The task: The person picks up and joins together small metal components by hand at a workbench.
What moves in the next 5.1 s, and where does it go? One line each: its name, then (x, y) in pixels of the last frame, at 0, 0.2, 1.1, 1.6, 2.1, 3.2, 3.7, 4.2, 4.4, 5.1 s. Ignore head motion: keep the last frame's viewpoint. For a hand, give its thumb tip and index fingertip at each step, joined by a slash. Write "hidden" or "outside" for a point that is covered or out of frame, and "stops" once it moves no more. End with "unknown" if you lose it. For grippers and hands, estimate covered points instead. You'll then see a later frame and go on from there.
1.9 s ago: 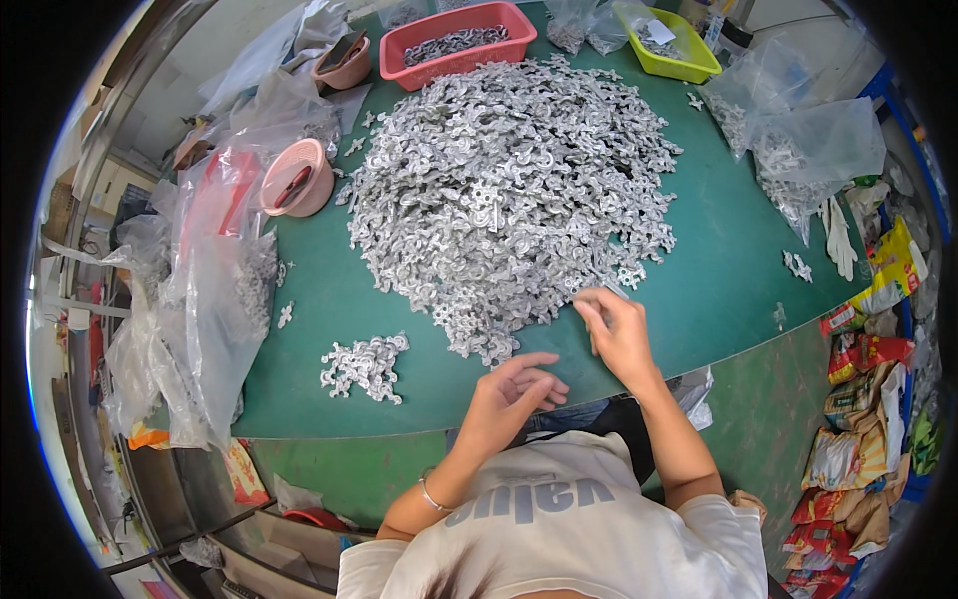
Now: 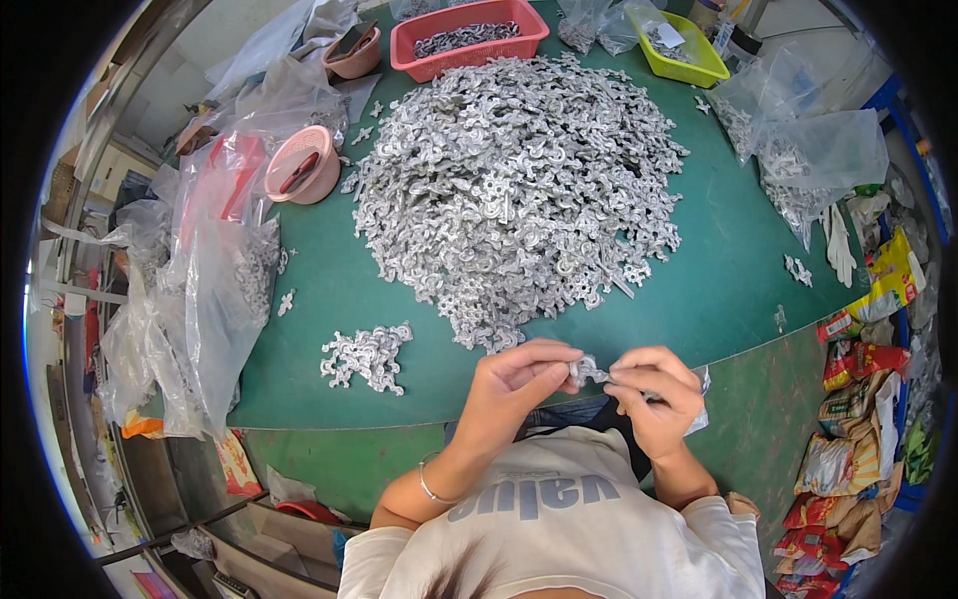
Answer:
small silver metal part: (588, 371) (588, 372) (635, 383) (648, 392) (650, 396) (649, 401) (648, 401) (648, 403) stops
left hand: (558, 367)/(573, 356) (563, 375)/(574, 349) (606, 381)/(622, 356) (624, 381)/(641, 362) (623, 385)/(643, 365) (625, 388)/(644, 368) (624, 387)/(646, 367) (626, 393)/(647, 372) (629, 400)/(649, 369) (628, 406)/(650, 377)
right hand: (609, 380)/(610, 368) (608, 389)/(617, 379) (637, 405)/(673, 390) (638, 424)/(675, 420) (637, 424)/(673, 422) (627, 434)/(663, 437) (627, 433)/(663, 436) (622, 435)/(656, 439) (618, 438)/(650, 441) (612, 443)/(649, 448)

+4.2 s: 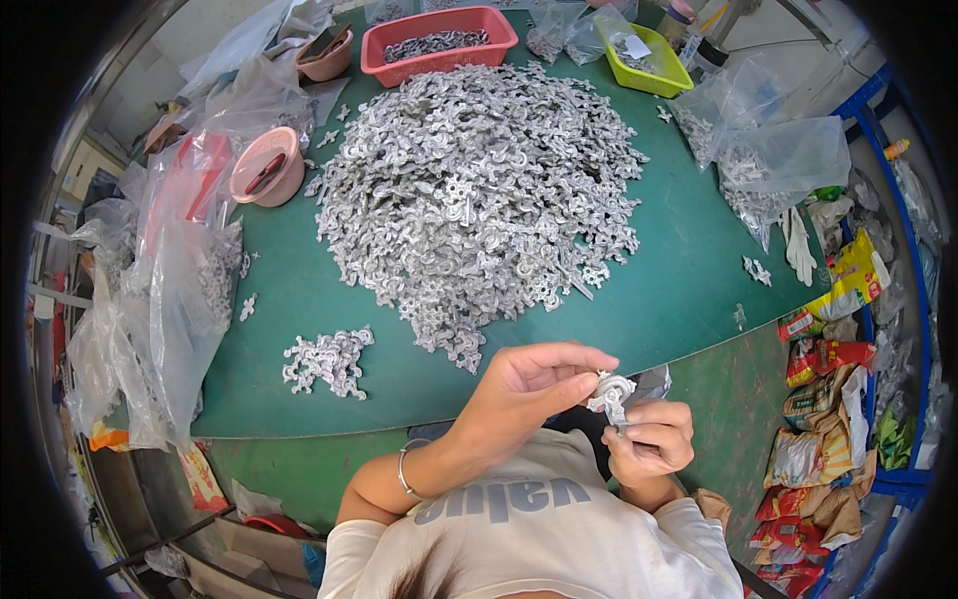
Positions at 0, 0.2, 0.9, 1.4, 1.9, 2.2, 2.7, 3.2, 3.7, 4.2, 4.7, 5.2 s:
small silver metal part: hidden hidden hidden hidden hidden hidden hidden (598, 408) (568, 363) (578, 372) (577, 367) (575, 378)
small silver metal part: (612, 395) (613, 395) (614, 401) (612, 405) (609, 406) (610, 407) (609, 408) (549, 373) (506, 378) (504, 385) (502, 393) (498, 401)
right hand: (587, 429)/(622, 431) (583, 433)/(617, 433) (578, 437)/(616, 439) (576, 447)/(616, 445) (570, 452)/(611, 451) (570, 453)/(608, 452) (571, 455)/(606, 450) (562, 402)/(575, 389) (574, 359)/(569, 330) (574, 381)/(591, 331) (576, 390)/(590, 340) (580, 397)/(587, 359)

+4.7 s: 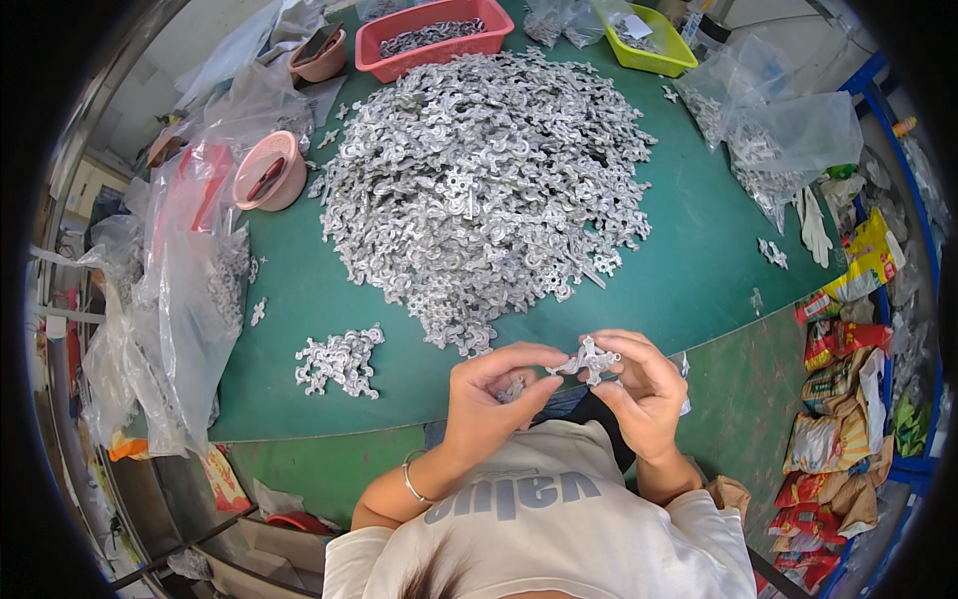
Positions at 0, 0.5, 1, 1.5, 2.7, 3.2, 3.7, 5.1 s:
small silver metal part: (588, 361) (586, 373) (588, 379) (582, 375) (319, 318) stops
small silver metal part: (512, 389) (508, 397) hidden hidden hidden (373, 386) hidden (462, 416)
small silver metal part: hidden hidden hidden hidden hidden hidden (546, 305) (536, 377)
left hand: (555, 384)/(560, 355) (554, 392)/(557, 371) (545, 380)/(560, 380) (542, 377)/(553, 381) (385, 337)/(385, 319) (337, 344)/(339, 334) (365, 379)/(364, 376) (504, 399)/(504, 390)
right hand: (587, 385)/(600, 333) (591, 393)/(597, 354) (614, 363)/(600, 378) (611, 357)/(595, 377) (530, 312)/(533, 281) (508, 312)/(510, 288) (555, 301)/(556, 292) (557, 366)/(553, 355)

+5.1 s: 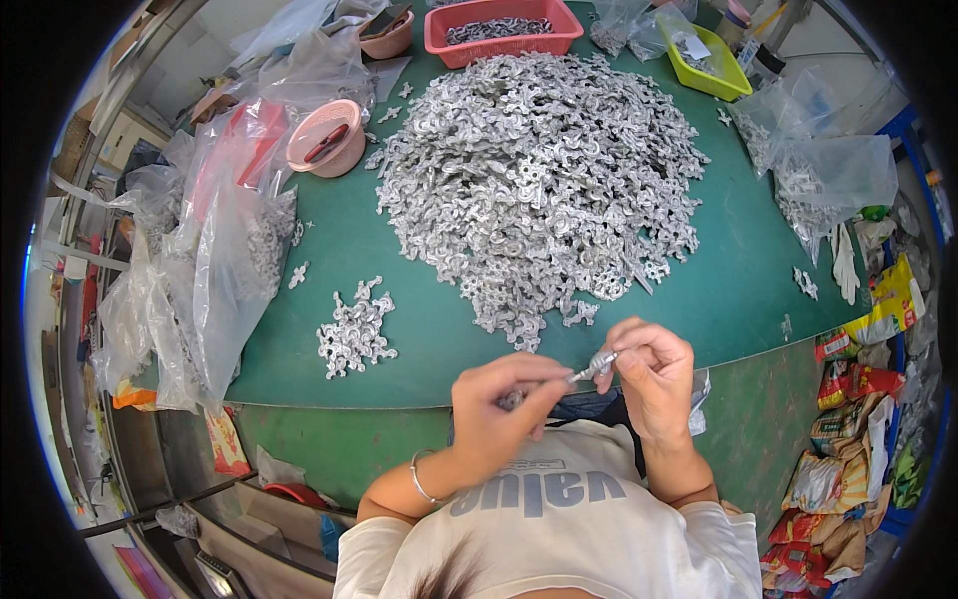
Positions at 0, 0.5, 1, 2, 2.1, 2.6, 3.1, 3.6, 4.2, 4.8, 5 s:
small silver metal part: (512, 398) hidden hidden hidden hidden hidden (618, 422) (619, 428) (614, 431) (588, 408) (579, 401)
small silver metal part: (596, 365) (597, 362) (609, 373) (646, 386) (647, 386) (646, 388) (695, 413) (695, 417) (697, 420) (643, 353) (635, 377)
left hand: (562, 384)/(563, 375) (553, 364)/(566, 381) (569, 380)/(578, 392) (622, 410)/(627, 412) (624, 409)/(630, 411) (622, 413)/(629, 415) (677, 438)/(674, 438) (677, 447)/(675, 447) (672, 448)/(674, 443) (645, 375)/(639, 361) (635, 398)/(638, 370)
right hand: (617, 357)/(614, 346) (627, 345)/(619, 344) (633, 353)/(627, 349) (666, 353)/(649, 354) (666, 354)/(649, 355) (664, 356)/(649, 360) (718, 382)/(700, 379) (717, 382)/(698, 382) (721, 390)/(707, 387) (651, 384)/(655, 355) (655, 376)/(665, 362)

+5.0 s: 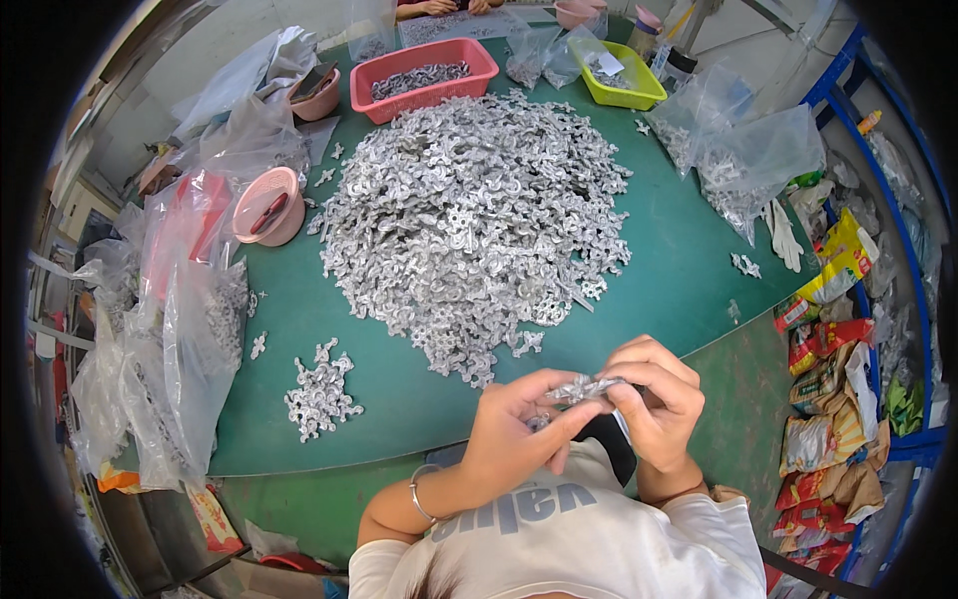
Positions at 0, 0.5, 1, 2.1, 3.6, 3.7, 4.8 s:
small silver metal part: (537, 422) (507, 416) (504, 417) (504, 413) hidden hidden (508, 402)
left hand: (586, 409)/(585, 384) (561, 405)/(569, 383) (560, 404)/(572, 391) (557, 394)/(570, 378) stops
right hand: (601, 386)/(607, 371) (615, 399)/(614, 396) (607, 419)/(613, 400) (582, 448)/(605, 415) (609, 414)/(615, 399) (610, 412)/(616, 398) (599, 401)/(617, 383)

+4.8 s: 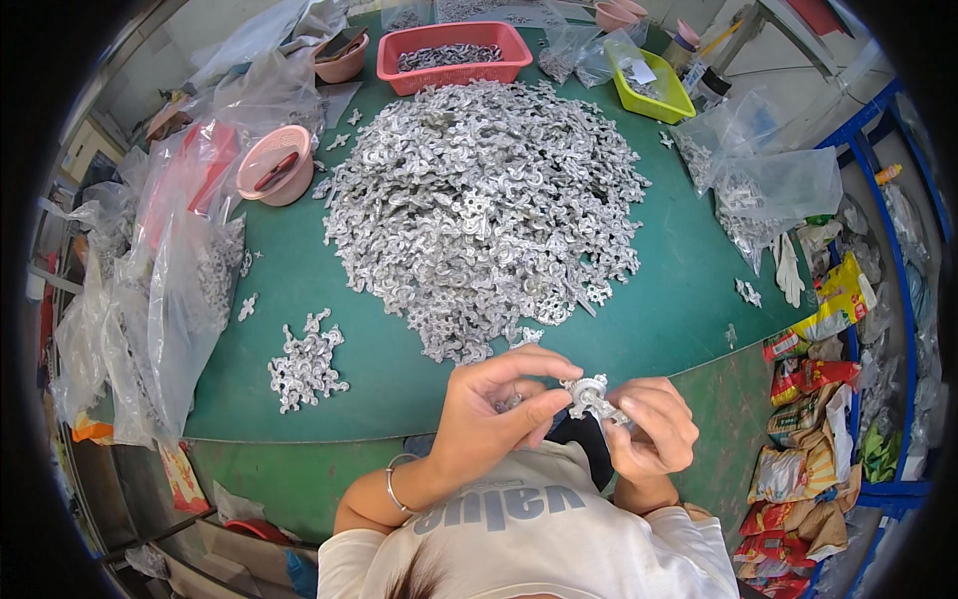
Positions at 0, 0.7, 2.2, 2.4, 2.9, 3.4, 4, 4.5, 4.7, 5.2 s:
small silver metal part: (509, 401) (510, 402) (474, 410) (473, 413) (469, 413) (473, 414) (475, 418) (477, 419) (478, 420) hidden
small silver metal part: (527, 337) (527, 337) (541, 379) (541, 386) (543, 394) (548, 401) (555, 414) (558, 419) (557, 423) (555, 412)
left hand: (561, 399)/(572, 378) (562, 399)/(575, 373) (511, 394)/(512, 375) (511, 395)/(513, 374) (515, 398)/(515, 377) (522, 402)/(520, 384) (527, 412)/(528, 394) (533, 416)/(536, 395) (531, 418)/(533, 399) (527, 394)/(526, 406)
right hand: (599, 410)/(622, 395) (584, 422)/(612, 407) (550, 388)/(551, 376) (548, 396)/(550, 381) (548, 411)/(560, 391) (552, 417)/(567, 395) (553, 431)/(574, 409) (553, 436)/(578, 413) (558, 437)/(578, 420) (590, 407)/(566, 430)

